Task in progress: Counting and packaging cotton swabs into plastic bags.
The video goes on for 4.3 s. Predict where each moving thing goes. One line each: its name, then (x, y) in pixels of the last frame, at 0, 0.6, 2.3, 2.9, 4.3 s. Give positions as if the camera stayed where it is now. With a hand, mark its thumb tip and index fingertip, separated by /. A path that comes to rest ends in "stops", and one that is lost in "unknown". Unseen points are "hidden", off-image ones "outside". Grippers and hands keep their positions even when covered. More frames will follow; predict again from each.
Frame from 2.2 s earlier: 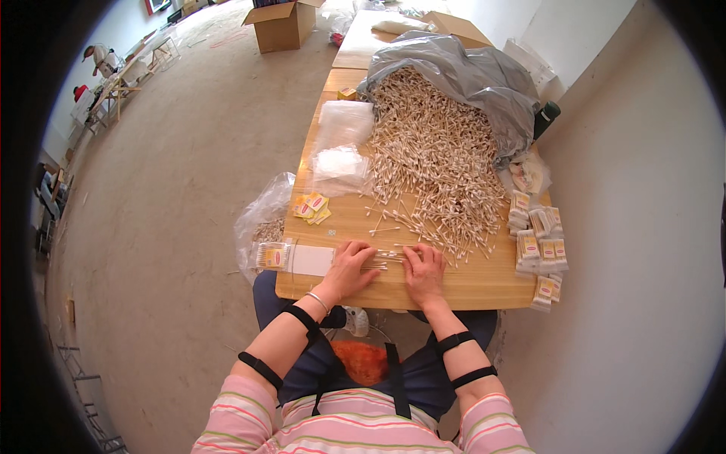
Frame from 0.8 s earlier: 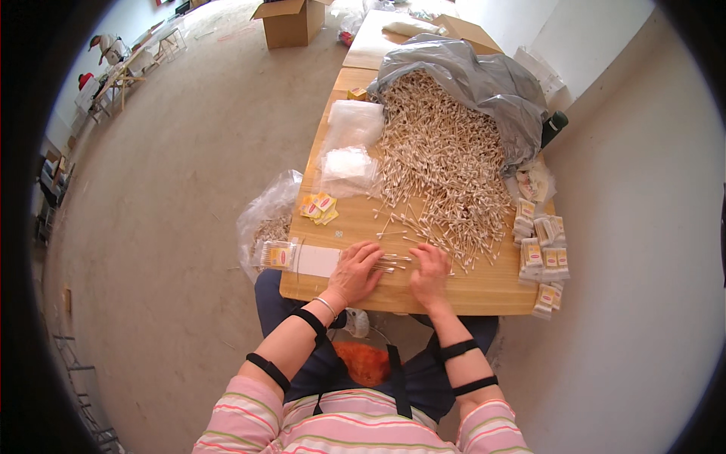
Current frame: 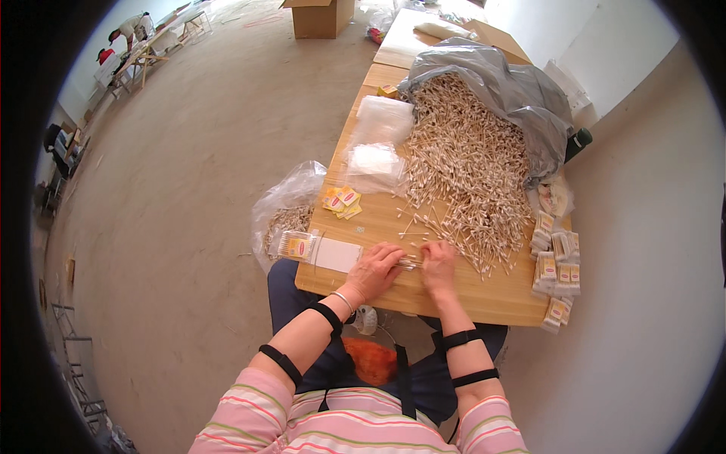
left hand: (400, 269)/(403, 253) (397, 271)/(400, 241) (411, 266)/(407, 245) (410, 262)/(407, 246) (399, 249)/(401, 236)
right hand: (424, 251)/(422, 249) (414, 251)/(418, 234) (443, 250)/(450, 242) (428, 232)/(430, 227) (396, 274)/(411, 243)

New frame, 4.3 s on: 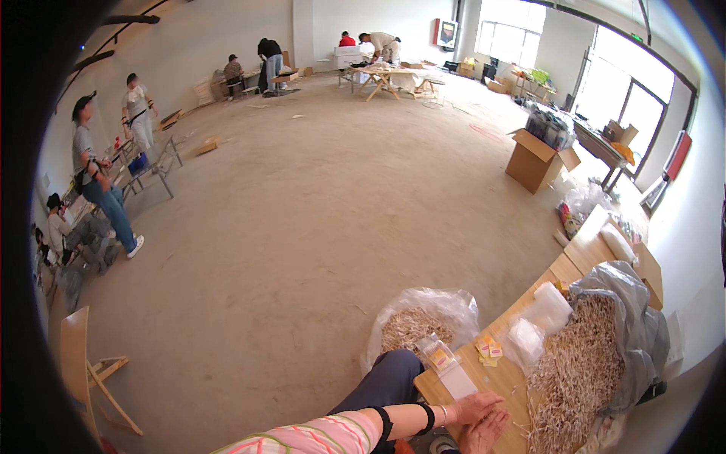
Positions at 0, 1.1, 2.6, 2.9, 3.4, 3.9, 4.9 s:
left hand: (493, 408)/(500, 400) (482, 389)/(489, 384) (484, 394)/(495, 387) (488, 390)/(495, 384) unknown
right hand: (468, 421)/(498, 408) (491, 416)/(509, 407) (486, 413)/(502, 403) (489, 412)/(495, 405) (489, 410)/(493, 403) (482, 415)/(489, 408) (494, 412)/(504, 403)

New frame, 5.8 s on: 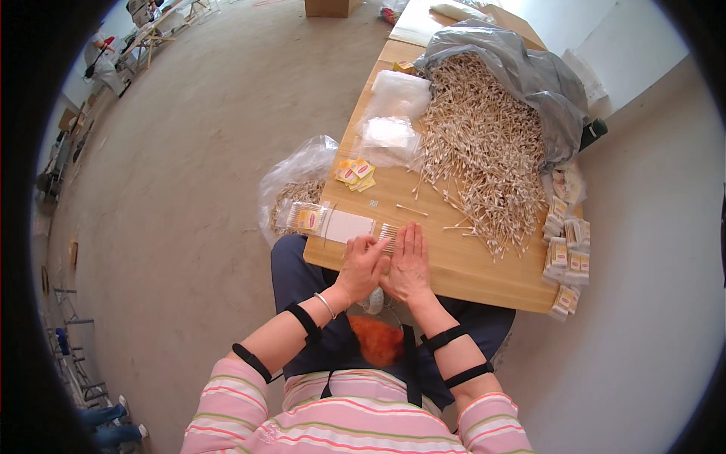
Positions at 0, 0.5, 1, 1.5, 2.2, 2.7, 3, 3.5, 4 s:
left hand: (386, 259)/(384, 234) (393, 278)/(391, 248) (398, 277)/(391, 244) (400, 271)/(392, 238) (400, 261)/(390, 233) (388, 249)/(385, 233) (409, 217)/(410, 210) (400, 227)/(397, 227) (399, 234)/(399, 215)

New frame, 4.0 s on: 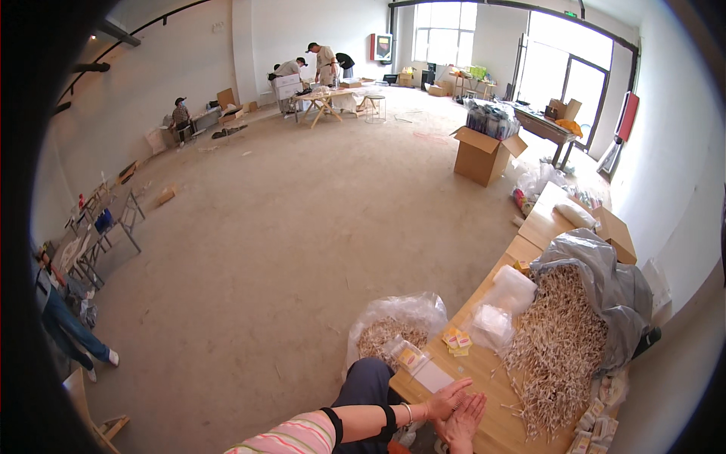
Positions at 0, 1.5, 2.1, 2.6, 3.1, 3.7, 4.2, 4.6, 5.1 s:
bunch of cotton swabs: hidden hidden hidden (430, 379) (418, 368) (419, 367) (419, 366) (411, 362) hidden
left hand: (464, 395)/(470, 382) (456, 375)/(462, 370) (446, 372)/(455, 366) (419, 350)/(424, 336) (405, 340)/(409, 337) (406, 339)/(413, 341) (406, 339)/(415, 343) (404, 337)/(413, 340) (410, 343)/(418, 342)
right hand: (433, 416)/(475, 394) (423, 401)/(459, 386) (421, 396)/(454, 384) (413, 388)/(449, 376) (399, 379)/(435, 367) (408, 377)/(436, 364) (407, 378)/(434, 365) (417, 367)/(444, 358) (421, 359)/(431, 347)

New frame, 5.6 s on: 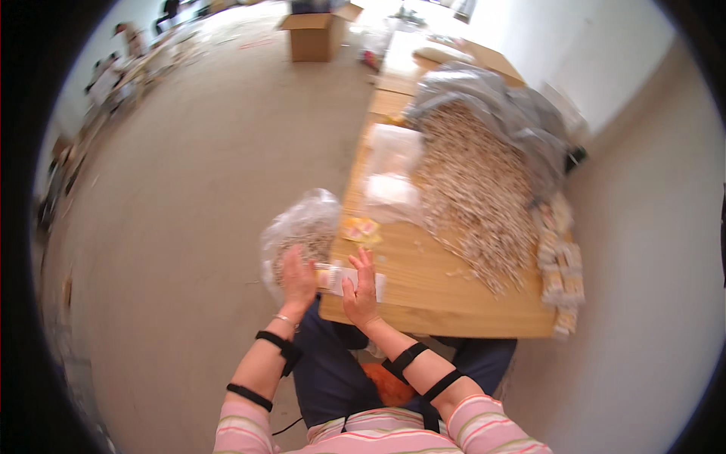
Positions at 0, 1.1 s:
left hand: (312, 260)/(302, 246) (414, 291)/(413, 266)
right hand: (351, 278)/(358, 256) (432, 222)/(435, 207)

